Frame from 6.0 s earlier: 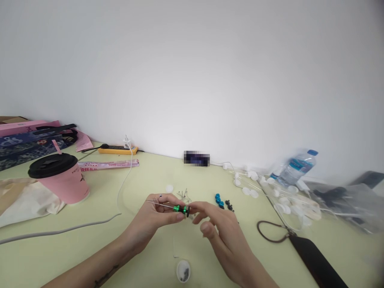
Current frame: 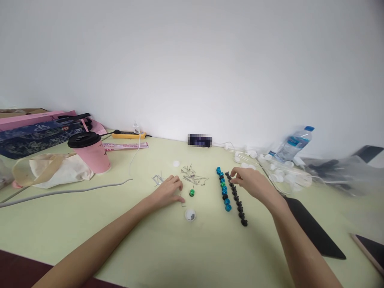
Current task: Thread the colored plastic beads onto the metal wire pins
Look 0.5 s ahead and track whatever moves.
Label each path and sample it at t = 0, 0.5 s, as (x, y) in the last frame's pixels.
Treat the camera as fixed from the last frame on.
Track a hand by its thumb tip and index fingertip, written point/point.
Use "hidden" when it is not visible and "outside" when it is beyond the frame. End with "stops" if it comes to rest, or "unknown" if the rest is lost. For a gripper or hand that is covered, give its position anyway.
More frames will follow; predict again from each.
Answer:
bare metal wire pin: (182, 202) (174, 190)
left hand: (186, 200)/(182, 192) (175, 182)/(175, 175)

